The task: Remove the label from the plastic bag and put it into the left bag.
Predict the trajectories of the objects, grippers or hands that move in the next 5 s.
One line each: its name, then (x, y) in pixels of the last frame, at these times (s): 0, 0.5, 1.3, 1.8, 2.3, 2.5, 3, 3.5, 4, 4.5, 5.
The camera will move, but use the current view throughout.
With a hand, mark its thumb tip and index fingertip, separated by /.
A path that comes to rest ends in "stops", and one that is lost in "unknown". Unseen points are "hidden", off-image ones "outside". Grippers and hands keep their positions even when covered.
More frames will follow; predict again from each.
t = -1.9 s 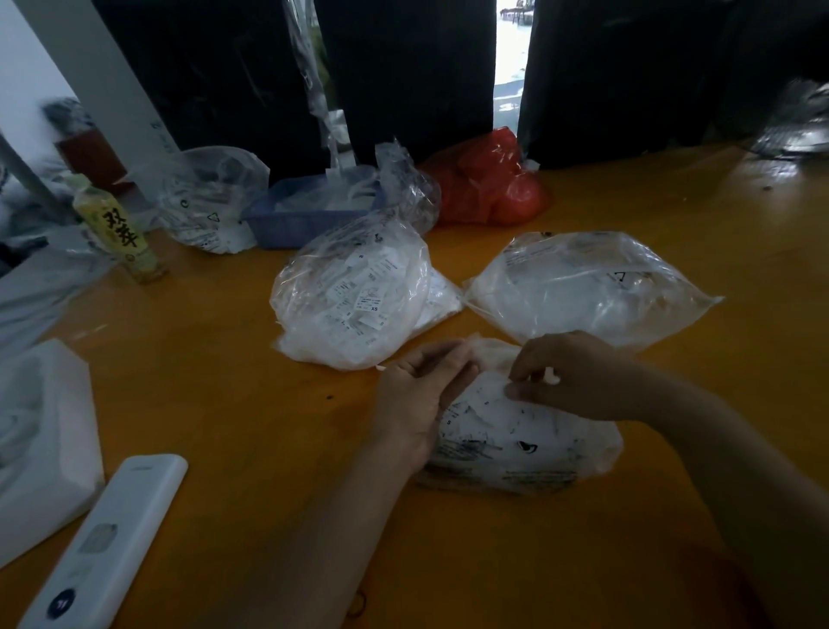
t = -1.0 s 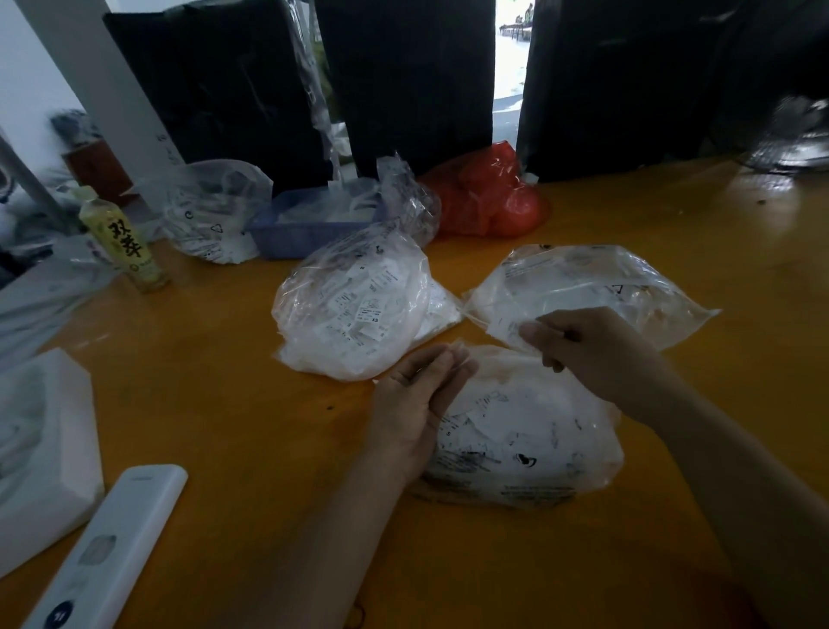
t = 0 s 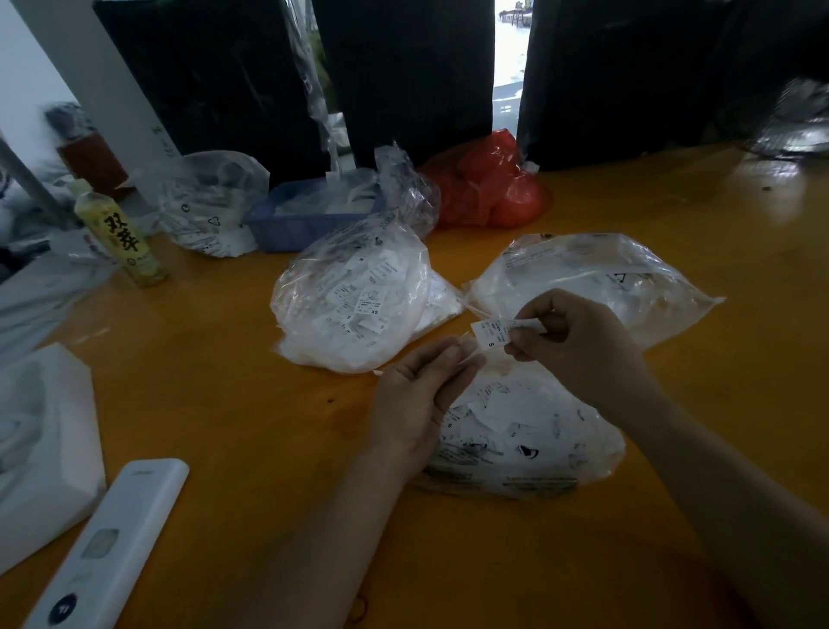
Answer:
white printed label: (500, 332) (483, 349) (357, 267) (379, 263) hidden hidden hidden hidden hidden hidden hidden
white printed label: hidden hidden hidden (516, 413) hidden hidden hidden hidden (523, 327) (523, 312) (500, 333)
small clear plastic sleeve: (469, 350) (479, 353) (357, 267) (379, 263) hidden hidden hidden hidden hidden hidden hidden
small clear plastic sleeve: hidden hidden hidden hidden (570, 296) (497, 338) (480, 356) (457, 355) (461, 352) (463, 351) (467, 352)
left hand: (457, 352)/(463, 341) (465, 352)/(465, 341) (342, 276)/(342, 259) (379, 290)/(397, 264) (451, 322)/(464, 313) (480, 334)/(487, 333) (480, 342)/(483, 346) (464, 355)/(457, 345) (458, 352)/(460, 341) (454, 345)/(461, 337) (460, 351)/(467, 341)
right hand: (513, 332)/(518, 328) (501, 335)/(503, 319) (587, 293)/(583, 286) (576, 322)/(570, 314) (573, 287)/(571, 289) (516, 335)/(505, 321) (497, 345)/(497, 336) (504, 424)/(505, 395) (524, 321)/(524, 319) (519, 314)/(522, 319) (504, 330)/(502, 330)

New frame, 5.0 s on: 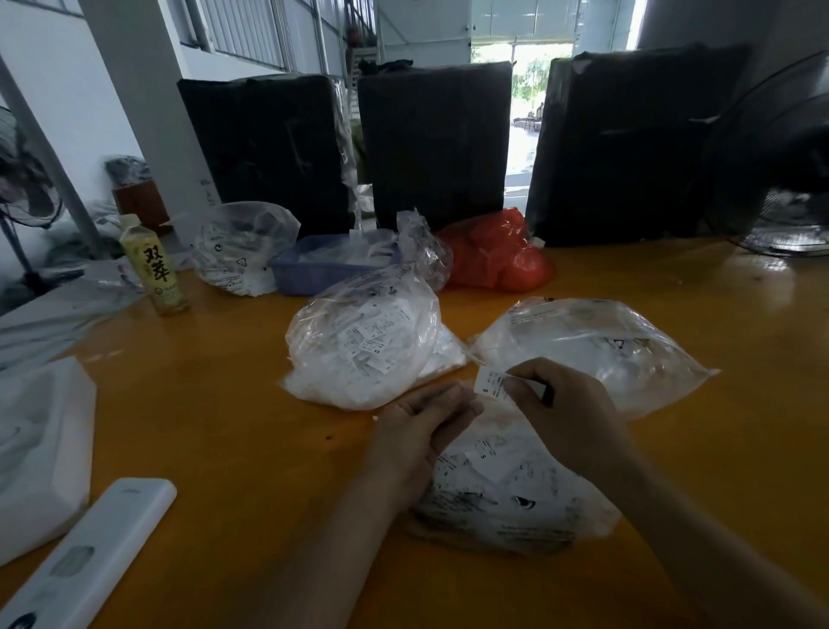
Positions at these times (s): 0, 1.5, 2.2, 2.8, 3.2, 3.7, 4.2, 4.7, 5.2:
white printed label: (503, 385) (477, 385) (386, 308) hidden hidden hidden hidden hidden hidden
white printed label: hidden hidden (500, 452) (500, 452) (500, 452) (511, 434) (523, 414) (531, 364) (505, 385)
small clear plastic sleeve: (470, 396) (473, 387) (388, 307) hidden hidden hidden hidden hidden hidden
small clear plastic sleeve: hidden hidden hidden (581, 360) (492, 397) (460, 394) (461, 392) (473, 400) (477, 400)
left hand: (463, 393)/(470, 385) (470, 389)/(472, 363) (376, 332)/(412, 317) (400, 345)/(424, 332) (482, 382)/(473, 362) (456, 405)/(454, 388) (454, 394)/(461, 382) (467, 398)/(478, 390) (470, 400)/(481, 392)
right hand: (507, 377)/(505, 377) (505, 378)/(500, 361) (576, 373)/(575, 356) (586, 351)/(585, 354) (516, 385)/(513, 396) (495, 457)/(478, 421) (514, 379)/(516, 396) (525, 365)/(525, 353) (508, 381)/(506, 381)

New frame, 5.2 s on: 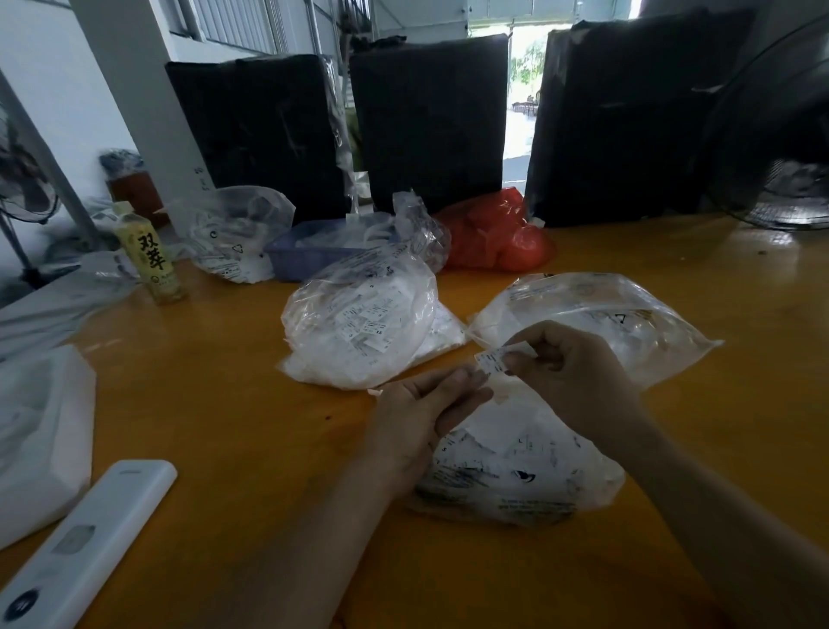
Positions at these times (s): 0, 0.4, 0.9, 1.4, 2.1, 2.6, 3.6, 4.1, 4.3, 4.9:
white printed label: (504, 358) (482, 377) (443, 331) hidden hidden hidden hidden hidden hidden hidden
white printed label: hidden hidden hidden (501, 423) (501, 423) hidden hidden (497, 369) (505, 348) (516, 355)
small clear plastic sleeve: (475, 374) (480, 380) (442, 331) hidden hidden hidden hidden hidden hidden hidden
small clear plastic sleeve: hidden hidden hidden hidden (580, 324) (482, 373) (450, 380) (453, 374) (453, 373) (471, 382)
left hand: (467, 373)/(479, 366) (472, 372)/(474, 362) (432, 339)/(435, 305) (372, 324)/(394, 300) (425, 356)/(459, 343) (473, 373)/(478, 367) (456, 378)/(455, 367) (455, 375)/(459, 369) (452, 371)/(461, 368) (470, 383)/(475, 368)
right hand: (506, 354)/(505, 353) (498, 362)/(499, 348) (538, 331)/(530, 320) (587, 349)/(579, 349) (585, 320)/(587, 321) (500, 357)/(500, 358) (486, 423)/(480, 401) (520, 349)/(516, 356) (527, 351)/(526, 350) (509, 349)/(495, 336)

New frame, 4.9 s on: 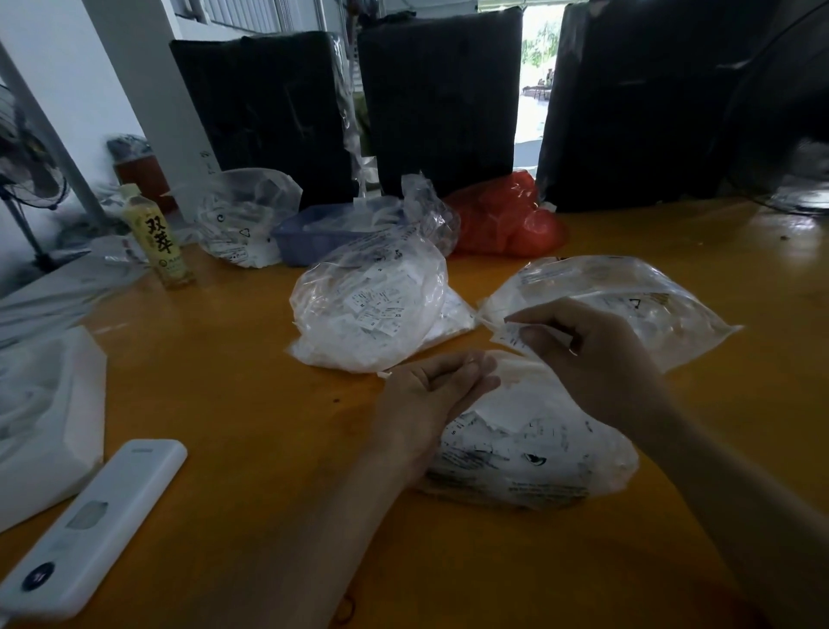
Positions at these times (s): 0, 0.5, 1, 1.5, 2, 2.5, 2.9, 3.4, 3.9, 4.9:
white printed label: (528, 337) (508, 364) (504, 355) (476, 369) hidden hidden hidden hidden hidden hidden
small clear plastic sleeve: hidden hidden hidden hidden hidden (593, 309) (517, 365) (491, 368) (478, 364) (473, 364)
left hand: (481, 365)/(486, 351) (488, 366)/(490, 349) (487, 363)/(493, 357) (473, 352)/(471, 342) (357, 299)/(369, 289) (367, 297)/(391, 271) (512, 366)/(524, 360) (489, 379)/(477, 360) (469, 374)/(463, 367) (468, 366)/(477, 357)
right hand: (522, 331)/(508, 318) (516, 345)/(498, 335) (497, 353)/(499, 314) (494, 361)/(484, 339) (594, 342)/(594, 322) (595, 300)/(593, 321) (515, 360)/(518, 394) (512, 341)/(502, 384) (497, 380)/(503, 378) (549, 302)/(524, 322)

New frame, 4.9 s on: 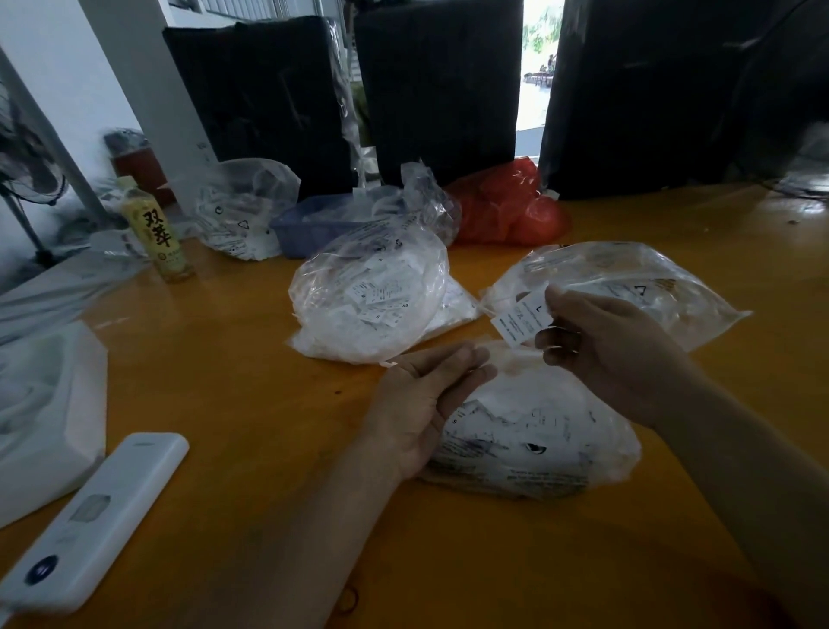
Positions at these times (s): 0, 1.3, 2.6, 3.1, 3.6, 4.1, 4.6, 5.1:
white printed label: (523, 318) (532, 346) (473, 372) (409, 299) hidden hidden hidden hidden
small clear plastic sleeve: (475, 354) (489, 354) (473, 370) (409, 299) hidden hidden hidden hidden
small clear plastic sleeve: hidden hidden hidden hidden hidden hidden (500, 314) (464, 340)
left hand: (470, 355)/(480, 347) (474, 352)/(482, 345) (476, 352)/(476, 345) (406, 307)/(406, 272) (390, 291)/(415, 274) (376, 288)/(403, 263) (483, 325)/(480, 317) (455, 346)/(459, 332)
right hand: (552, 290)/(527, 311) (520, 340)/(519, 335) (493, 348)/(491, 347) (580, 290)/(573, 288) (606, 324)/(597, 323) (595, 318)/(602, 318) (534, 305)/(525, 323) (504, 421)/(492, 390)

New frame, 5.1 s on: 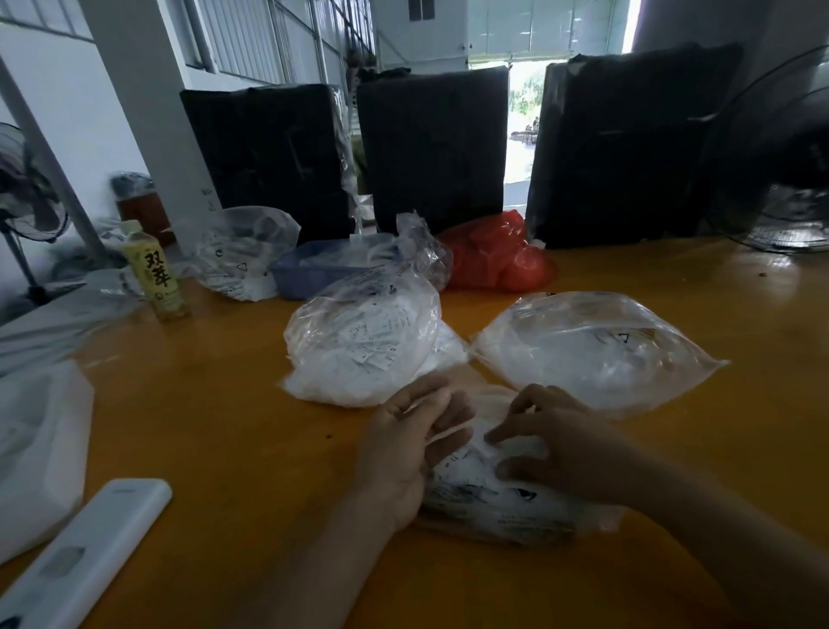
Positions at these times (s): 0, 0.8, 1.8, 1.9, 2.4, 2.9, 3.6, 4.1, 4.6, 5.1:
white printed label: hidden (538, 399) (523, 416) (525, 413) (530, 400) (523, 411) (515, 423) (517, 421) (521, 422) (522, 427)
small clear plastic sleeve: (456, 385) (459, 402) (487, 416) (485, 413) (476, 408) (488, 411) (491, 420) stops
left hand: (447, 392)/(451, 377) (455, 400)/(460, 395) (485, 411)/(481, 397) (483, 409)/(479, 399) (470, 408)/(467, 401) (481, 408)/(480, 396) (484, 408)/(482, 399) (483, 404)/(482, 396) (479, 407)/(472, 396) (480, 409)/(472, 398)
right hand: (496, 469)/(484, 436) (530, 385)/(527, 394) (508, 412)/(498, 390) (511, 408)/(503, 392) (524, 393)/(521, 387) (516, 401)/(513, 395) (509, 416)/(506, 398) (508, 411)/(509, 398) (512, 411)/(512, 403) (509, 419)/(512, 413)

